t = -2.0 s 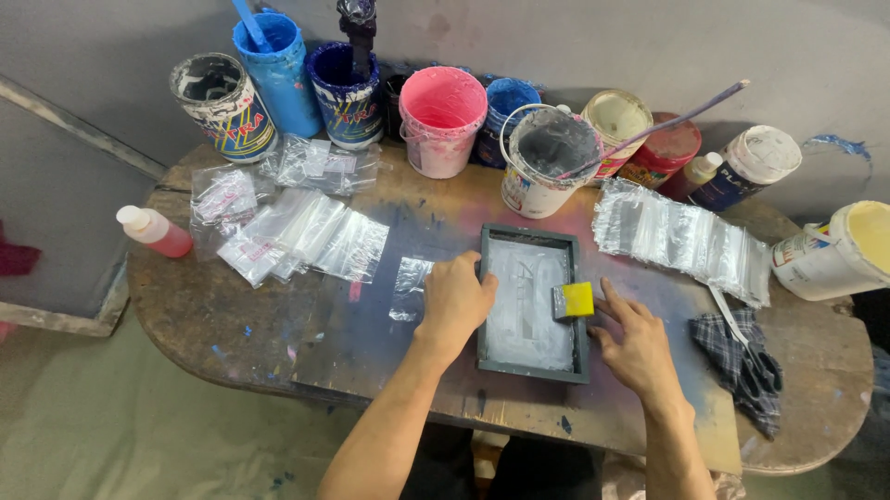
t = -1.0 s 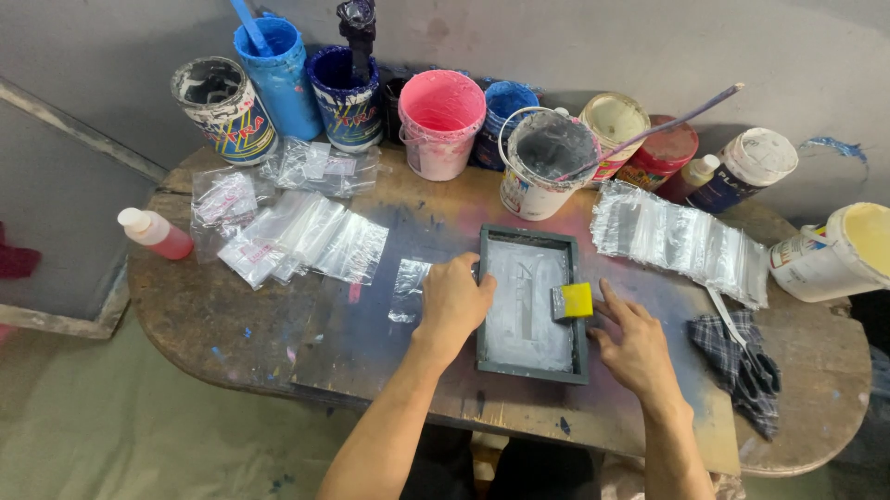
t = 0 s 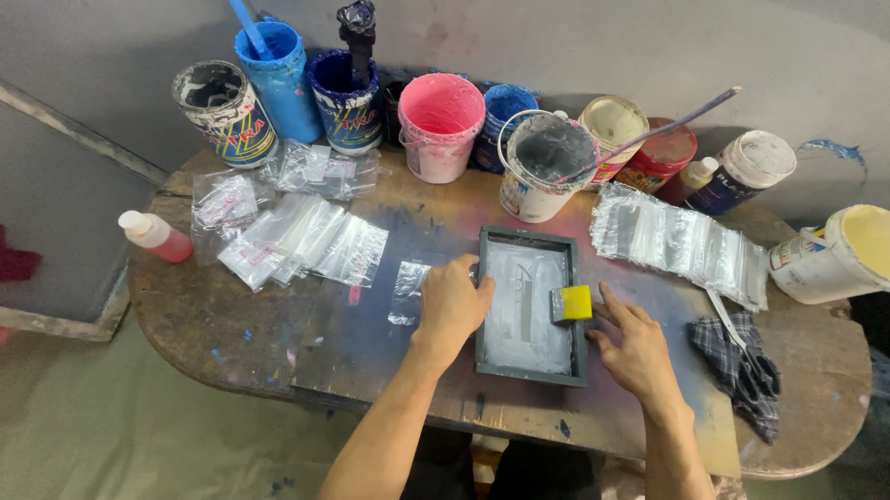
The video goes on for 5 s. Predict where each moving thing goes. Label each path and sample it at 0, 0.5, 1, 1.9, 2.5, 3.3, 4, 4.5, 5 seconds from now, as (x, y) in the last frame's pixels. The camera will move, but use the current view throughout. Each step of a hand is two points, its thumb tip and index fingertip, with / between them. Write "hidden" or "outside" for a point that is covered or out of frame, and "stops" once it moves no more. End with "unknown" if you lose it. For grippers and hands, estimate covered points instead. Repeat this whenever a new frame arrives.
small dark screen-printing frame: (528, 306) (527, 304) (481, 294) stops
left hand: (486, 281)/(475, 264) (481, 280)/(470, 264) (439, 273)/(429, 256) (440, 268)/(432, 253) (442, 272)/(434, 257) (439, 269)/(432, 254) (441, 274)/(432, 261) stops

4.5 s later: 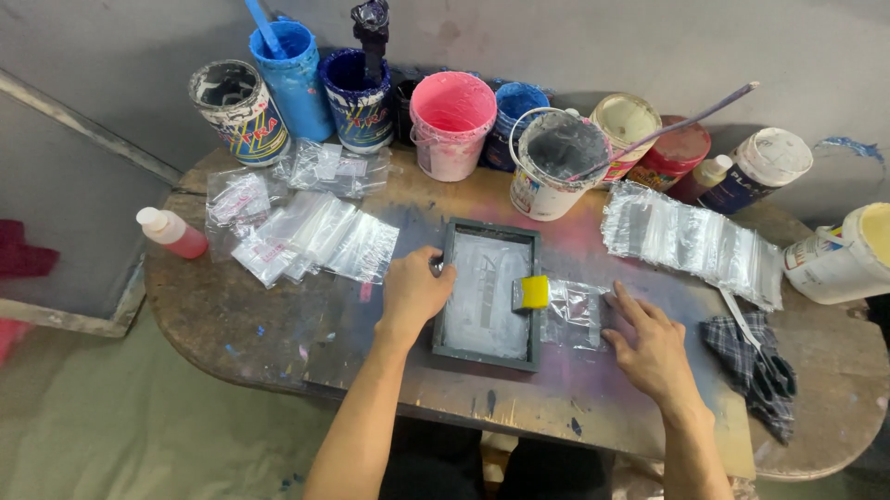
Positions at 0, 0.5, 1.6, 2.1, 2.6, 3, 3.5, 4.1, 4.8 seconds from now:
small yellow squeegee: (531, 292) (531, 292) (531, 292) (531, 292) (531, 292) (531, 292) (491, 298) (420, 270) (361, 299)
left hand: (449, 271)/(440, 259) (450, 272)/(438, 260) (448, 266)/(440, 257) (449, 267)/(440, 256) (449, 269)/(449, 245) stops
right hand: (607, 335)/(616, 283) (607, 335)/(617, 282) (607, 334)/(617, 282) (608, 335)/(618, 283) (607, 336)/(617, 283) (611, 331)/(622, 284) (527, 293)/(544, 300) (503, 265)/(504, 264) (508, 284)/(501, 282)

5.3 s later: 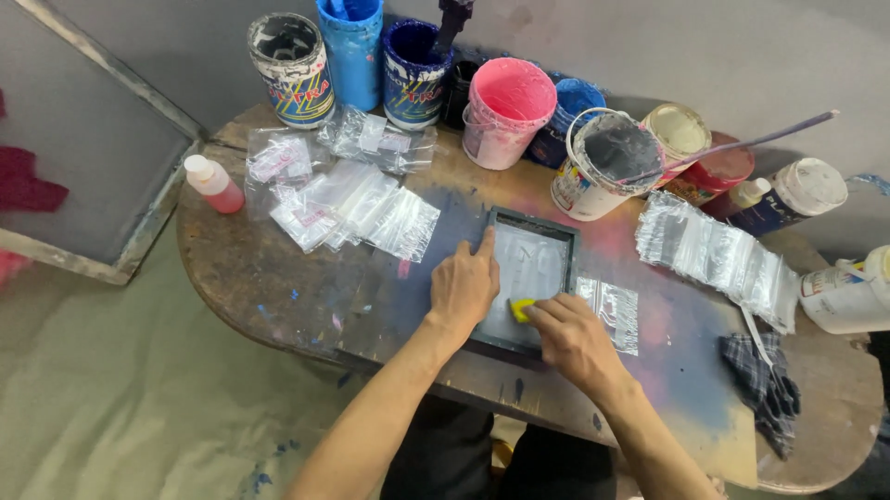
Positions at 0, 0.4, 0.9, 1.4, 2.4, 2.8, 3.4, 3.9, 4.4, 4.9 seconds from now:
small yellow squeegee: (523, 310) (542, 264) (527, 314) (524, 324) (537, 256) (521, 311) (523, 259) (521, 322) (531, 287) (539, 282)
right hand: (534, 315)/(523, 316) (550, 269)/(546, 267) (534, 324)/(531, 313) (532, 335)/(527, 339) (551, 259)/(546, 257) (530, 315)/(522, 320) (530, 262)/(528, 265) (535, 324)/(530, 325) (541, 291)/(536, 292) (551, 283)/(547, 284)

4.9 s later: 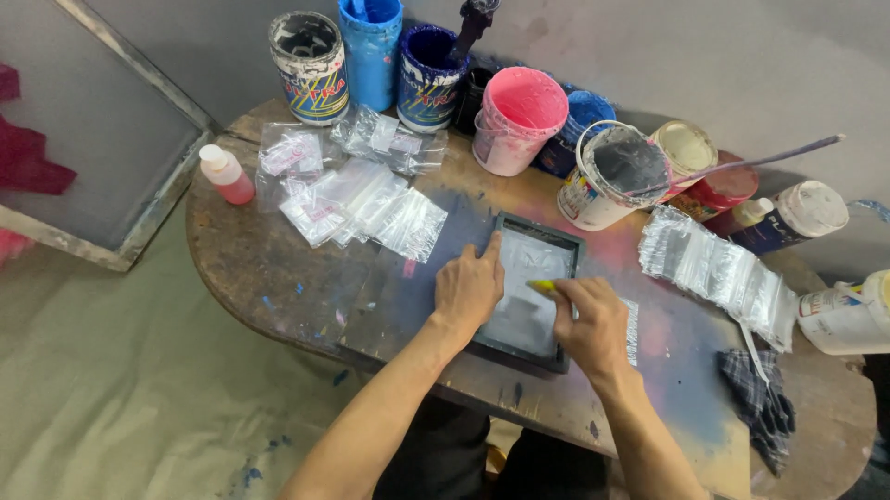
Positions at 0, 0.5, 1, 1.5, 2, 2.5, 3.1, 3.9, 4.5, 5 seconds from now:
small yellow squeegee: (542, 286) (518, 320) (543, 265) (519, 316) (546, 256) (521, 330) (562, 298) (579, 288) stops
right hand: (554, 288)/(551, 288) (529, 323)/(521, 327) (554, 266)/(550, 265) (532, 320)/(524, 322) (558, 259)/(554, 257) (535, 337)/(527, 336) (570, 300)/(579, 280) (617, 311)/(622, 269) (597, 335)/(598, 281) (593, 335)/(595, 285)

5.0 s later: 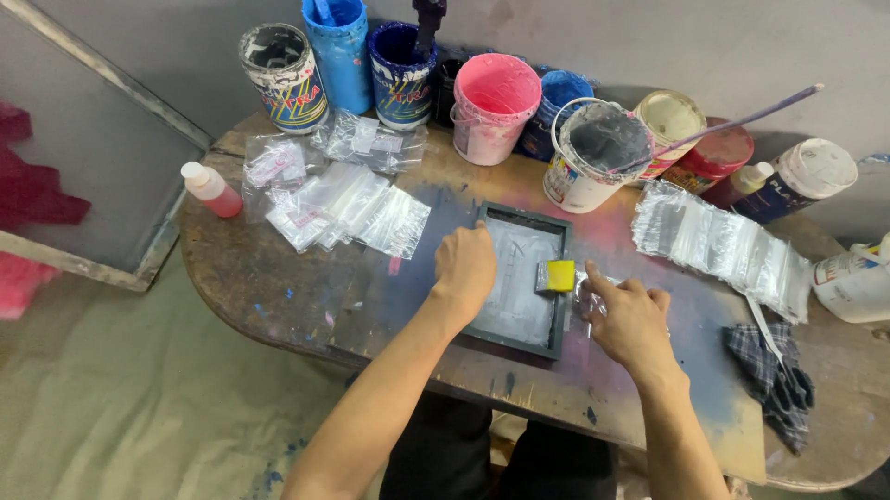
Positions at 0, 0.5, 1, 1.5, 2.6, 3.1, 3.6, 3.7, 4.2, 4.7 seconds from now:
small dark screen-printing frame: (517, 281) (517, 279) (516, 279) (518, 277) (518, 277) (517, 276) (504, 270) (499, 270) (483, 268) (498, 273)
left hand: (472, 251)/(477, 227) (471, 248)/(475, 228) (470, 251)/(474, 237) (474, 249)/(473, 227) (476, 245)/(473, 222) (476, 244)/(473, 222) (461, 238)/(459, 216) (458, 238)/(454, 214) (441, 237)/(437, 214) (459, 241)/(454, 216)
right hand: (588, 319)/(587, 268) (585, 316)/(584, 272) (592, 321)/(578, 287) (593, 321)/(581, 283) (594, 322)/(580, 282) (595, 323)/(582, 281) (604, 323)/(593, 279) (613, 322)/(600, 277) (625, 323)/(611, 276) (622, 323)/(611, 278)

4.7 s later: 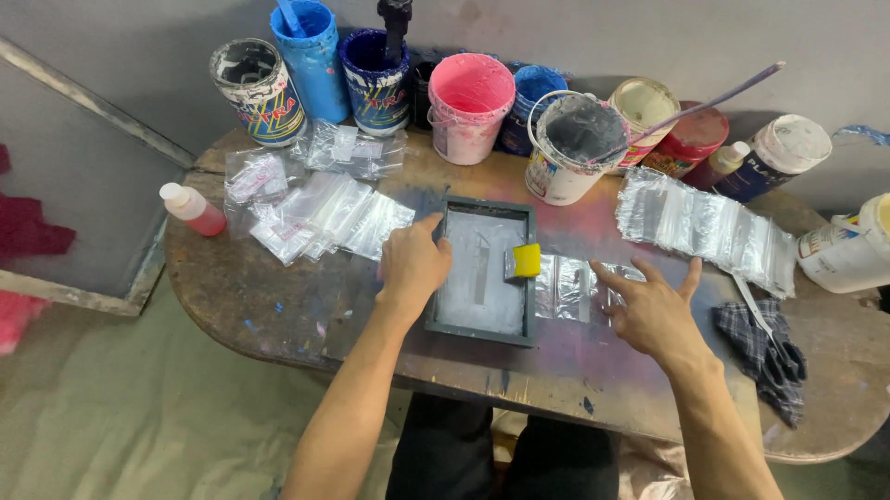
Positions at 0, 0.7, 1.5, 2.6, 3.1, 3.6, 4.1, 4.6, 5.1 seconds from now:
small yellow squeegee: (523, 261) (523, 261) (523, 261) (487, 258) (410, 239) (387, 284) (366, 253) (361, 285) (370, 309)
right hand: (611, 311)/(597, 267) (613, 310)/(598, 268) (616, 310)/(596, 268) (518, 264)/(535, 265) (488, 245)/(491, 240) (486, 291)/(487, 292) (474, 255)/(473, 255) (492, 284)/(490, 282) (490, 306)/(484, 311)

